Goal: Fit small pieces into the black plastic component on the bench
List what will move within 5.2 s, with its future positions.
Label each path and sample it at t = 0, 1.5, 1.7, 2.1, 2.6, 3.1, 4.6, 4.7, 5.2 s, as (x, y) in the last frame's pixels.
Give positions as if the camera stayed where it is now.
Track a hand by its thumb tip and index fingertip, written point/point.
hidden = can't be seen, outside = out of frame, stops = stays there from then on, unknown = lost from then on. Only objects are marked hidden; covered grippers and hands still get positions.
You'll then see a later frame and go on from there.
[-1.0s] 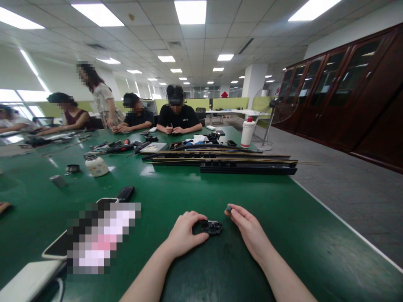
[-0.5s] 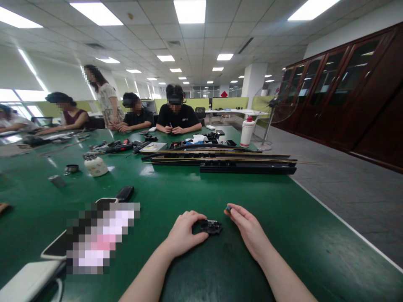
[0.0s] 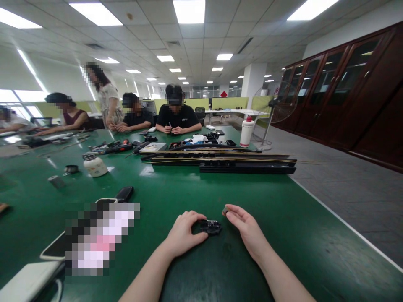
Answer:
small gray scroll wheel: (225, 211) (211, 223) stops
right hand: (227, 212)/(225, 207) (217, 235)/(210, 221) (217, 234)/(211, 219) (217, 229)/(211, 219) (218, 230)/(212, 219) (218, 228)/(211, 219) (215, 236)/(211, 228) stops

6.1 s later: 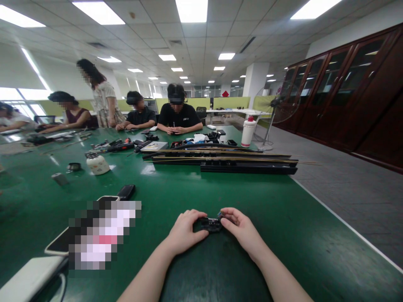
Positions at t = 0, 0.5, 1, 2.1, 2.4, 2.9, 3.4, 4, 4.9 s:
small gray scroll wheel: (220, 216) (225, 210) (228, 208) (228, 208) (227, 208) (223, 210) (213, 221) stops
right hand: (220, 219)/(220, 212) (227, 212)/(225, 205) (231, 209)/(228, 204) (230, 209)/(229, 204) (229, 210)/(228, 203) (224, 214)/(223, 207) (216, 227)/(213, 218) (215, 234)/(209, 226) (217, 228)/(213, 215)

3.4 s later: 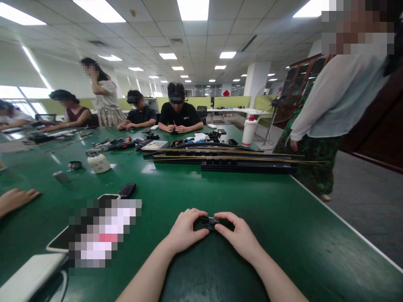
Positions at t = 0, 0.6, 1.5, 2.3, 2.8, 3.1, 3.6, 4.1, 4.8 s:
small gray scroll wheel: (213, 220) (211, 223) (212, 220) (212, 221) (212, 223) (212, 223) (214, 221) (218, 216) (224, 210)
right hand: (217, 226)/(213, 217) (215, 233)/(210, 225) (217, 227)/(214, 214) (218, 228)/(214, 217) (216, 232)/(212, 224) (216, 231)/(212, 225) (217, 226)/(214, 221) (220, 220)/(218, 215) (226, 211)/(225, 207)

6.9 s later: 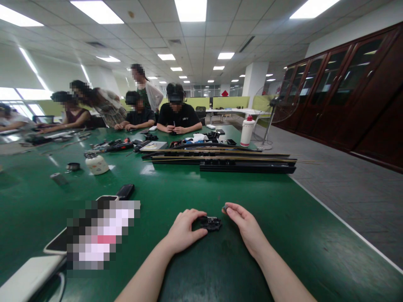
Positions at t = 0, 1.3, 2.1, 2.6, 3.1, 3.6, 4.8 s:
small gray scroll wheel: (225, 207) (218, 213) (211, 220) stops
right hand: (227, 207)/(225, 205) (220, 215)/(218, 209) (215, 232)/(210, 216) (216, 229)/(212, 215) stops

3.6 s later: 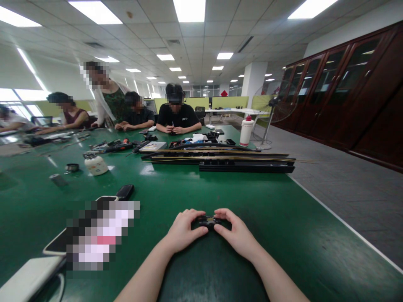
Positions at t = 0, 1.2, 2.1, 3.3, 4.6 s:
small gray scroll wheel: (210, 221) (209, 219) (209, 219) (209, 222) (219, 212)
right hand: (216, 226)/(215, 213) (215, 225)/(213, 215) (215, 223)/(214, 215) (212, 233)/(209, 223) (219, 217)/(219, 211)

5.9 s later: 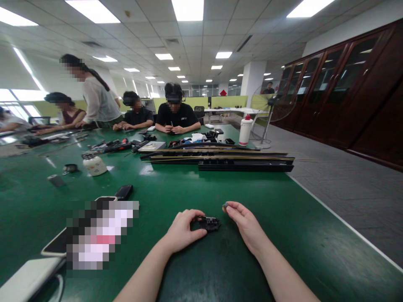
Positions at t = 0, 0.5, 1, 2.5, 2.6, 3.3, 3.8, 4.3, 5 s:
small gray scroll wheel: (225, 206) (225, 206) (226, 205) (225, 206) (225, 206) (225, 206) (224, 206) (224, 206) (208, 222)
right hand: (227, 207)/(226, 204) (227, 207)/(226, 204) (228, 206)/(226, 203) (227, 207)/(226, 203) (227, 207)/(226, 203) (227, 207)/(225, 203) (226, 207)/(225, 204) (226, 207)/(225, 203) (211, 231)/(208, 224)

